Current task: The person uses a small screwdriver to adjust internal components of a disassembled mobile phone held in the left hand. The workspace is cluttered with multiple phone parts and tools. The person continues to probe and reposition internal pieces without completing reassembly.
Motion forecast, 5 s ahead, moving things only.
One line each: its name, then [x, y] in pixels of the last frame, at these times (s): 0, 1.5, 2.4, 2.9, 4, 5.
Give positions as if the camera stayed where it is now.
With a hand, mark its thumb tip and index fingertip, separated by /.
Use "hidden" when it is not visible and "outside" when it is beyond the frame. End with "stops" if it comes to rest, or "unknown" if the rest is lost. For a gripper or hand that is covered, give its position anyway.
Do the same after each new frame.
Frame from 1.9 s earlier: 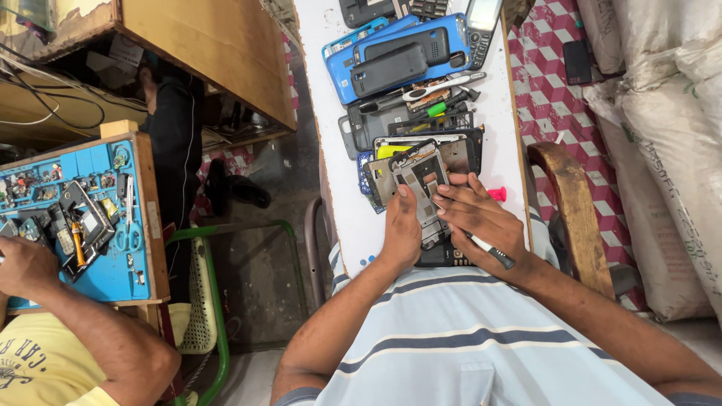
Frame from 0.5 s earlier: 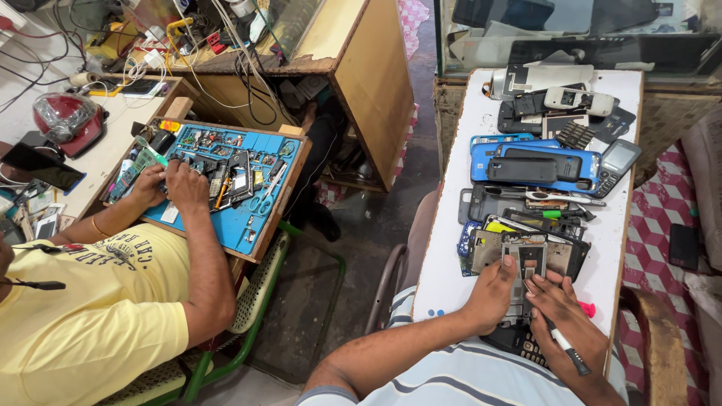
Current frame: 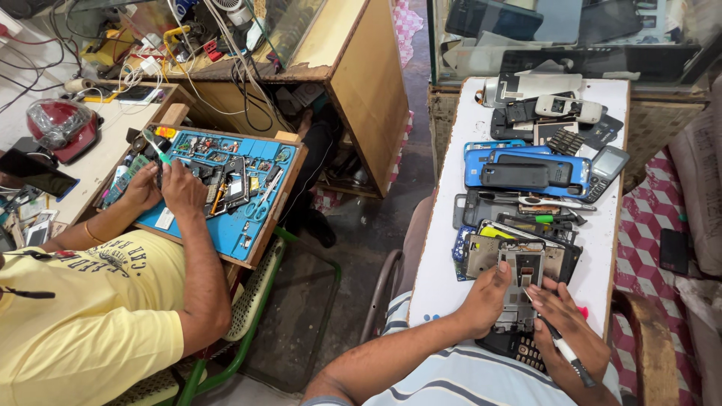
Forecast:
left hand: [502, 262]/[536, 272] [508, 261]/[533, 264] [494, 252]/[545, 263] stops
right hand: [538, 317]/[537, 298] [544, 312]/[551, 286] [537, 315]/[537, 300] stops

